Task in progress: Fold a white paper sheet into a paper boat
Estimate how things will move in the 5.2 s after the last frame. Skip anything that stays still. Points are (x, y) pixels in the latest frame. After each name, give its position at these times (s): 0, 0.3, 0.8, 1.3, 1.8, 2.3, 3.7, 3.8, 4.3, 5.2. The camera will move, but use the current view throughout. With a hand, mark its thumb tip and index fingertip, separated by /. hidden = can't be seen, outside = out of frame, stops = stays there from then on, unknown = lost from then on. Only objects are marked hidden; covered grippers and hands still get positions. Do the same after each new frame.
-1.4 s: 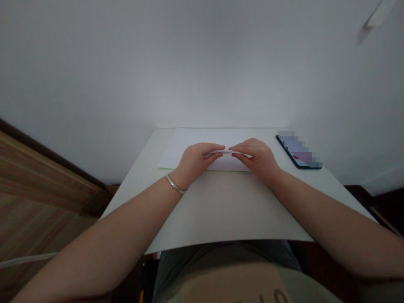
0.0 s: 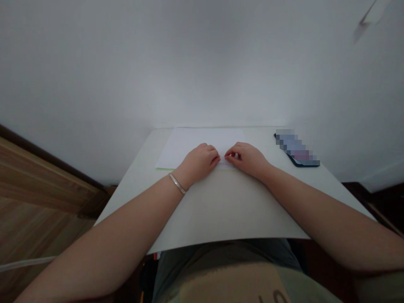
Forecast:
left hand: (219, 158)/(218, 160) (220, 158)/(221, 152) (215, 161)/(219, 152) (210, 165)/(214, 156) (213, 158)/(213, 155) (216, 160)/(211, 153) (211, 165)/(207, 153) (211, 165)/(207, 154) (202, 158)/(198, 156) (217, 165)/(214, 153)
right hand: (227, 158)/(226, 159) (221, 160)/(226, 158) (232, 163)/(235, 159) (235, 164)/(237, 161) (218, 162)/(232, 161) (227, 165)/(236, 159) (242, 160)/(249, 155) (244, 159)/(251, 156) (248, 156)/(252, 157) (237, 156)/(238, 151)

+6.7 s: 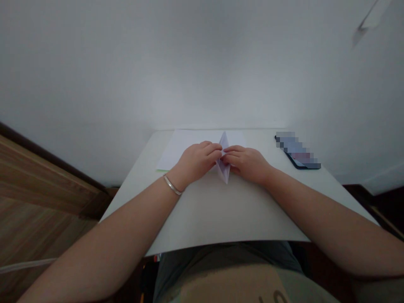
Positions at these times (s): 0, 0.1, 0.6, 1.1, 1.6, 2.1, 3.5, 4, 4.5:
white paper boat: (223, 157) (222, 156) (222, 154) (224, 151) (227, 144) (226, 149) (230, 144) stops
left hand: (214, 162)/(219, 157) (213, 161)/(215, 158) (215, 165)/(214, 165) (217, 158)/(215, 155) (226, 140)/(228, 142) (219, 138)/(222, 146) (231, 147)/(231, 151) (228, 141)/(233, 149) (224, 140)/(227, 143)
right hand: (229, 165)/(224, 164) (229, 167)/(225, 165) (229, 165)/(223, 168) (231, 159)/(226, 158) (232, 142)/(225, 144) (234, 140)/(228, 145) (237, 150)/(229, 148) (237, 146)/(228, 147) (236, 146)/(228, 143)

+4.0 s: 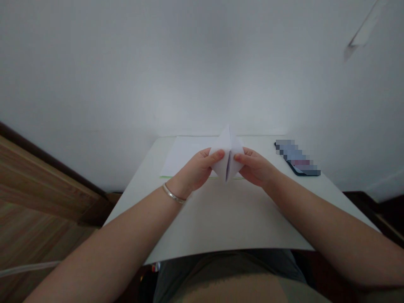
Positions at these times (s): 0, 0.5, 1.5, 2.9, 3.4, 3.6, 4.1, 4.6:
left hand: (225, 151)/(231, 158) (222, 150)/(225, 152) (214, 143)/(219, 147) (205, 155)/(209, 148) (207, 155)/(211, 147) (207, 155)/(213, 149) (224, 170)/(230, 161) (217, 161)/(218, 159)
right hand: (233, 156)/(226, 155) (233, 154)/(226, 152) (234, 155)/(232, 157) (238, 166)/(236, 157) (231, 167)/(237, 165) (229, 167)/(233, 158) (238, 159)/(231, 157) (239, 157)/(234, 153)

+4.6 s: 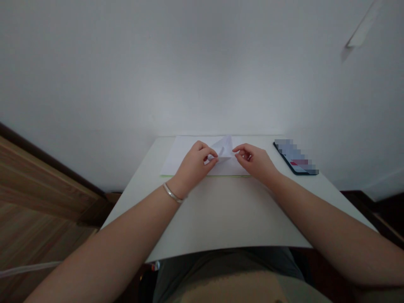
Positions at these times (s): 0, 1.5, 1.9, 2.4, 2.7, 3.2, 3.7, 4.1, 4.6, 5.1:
left hand: (216, 160)/(217, 159) (202, 160)/(206, 157) (205, 155)/(206, 157) (206, 155)/(208, 156) (202, 158)/(209, 154) (204, 159)/(201, 159) (199, 159)/(207, 144) (203, 154)/(207, 147) (211, 159)/(212, 157) (216, 166)/(220, 167)
right hand: (237, 157)/(233, 153) (239, 163)/(235, 157) (241, 158)/(238, 155) (248, 158)/(241, 161) (240, 166)/(236, 163) (242, 161)/(244, 160) (243, 165)/(241, 148) (238, 162)/(239, 163) (234, 172)/(233, 158) (231, 173)/(227, 162)

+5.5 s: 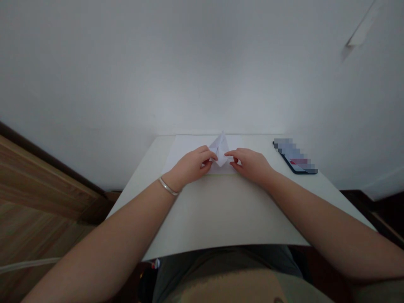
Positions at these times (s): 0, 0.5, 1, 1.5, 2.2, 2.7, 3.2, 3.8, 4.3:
white paper boat: (220, 151) (223, 146) (222, 149) (227, 146) (232, 157) (254, 141) (270, 141) (267, 138) (273, 140)
left hand: (209, 163)/(216, 162) (217, 155)/(217, 152) (219, 148)/(227, 151) (210, 150)/(208, 137) (213, 166)/(220, 150) (211, 166)/(214, 153) (218, 175)/(216, 162) (218, 173)/(217, 160) (218, 172)/(218, 160)
right hand: (234, 162)/(226, 156) (234, 148)/(230, 150) (231, 150)/(222, 154) (234, 156)/(236, 157) (246, 161)/(246, 159) (261, 146)/(267, 150) (274, 150)/(281, 151) (262, 146)/(267, 143) (234, 172)/(228, 166)

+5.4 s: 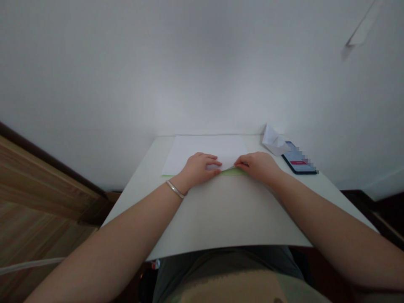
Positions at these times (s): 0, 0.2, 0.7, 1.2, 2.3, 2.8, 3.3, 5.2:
white paper sheet: (210, 151) (210, 151) (210, 151) (209, 149) (219, 160) (221, 163) (223, 162) (228, 153)
left hand: (220, 170)/(221, 165) (219, 169)/(221, 168) (217, 169)/(219, 169) (217, 167)/(220, 165) (207, 166)/(213, 159) (197, 164)/(200, 161) (200, 170)/(210, 163) unknown
right hand: (239, 164)/(236, 166) (239, 165)/(237, 166) (238, 167)/(237, 168) (238, 164)/(236, 163) (252, 161)/(251, 162) (248, 178)/(247, 178) (245, 180)/(248, 180) (247, 162)/(244, 159)

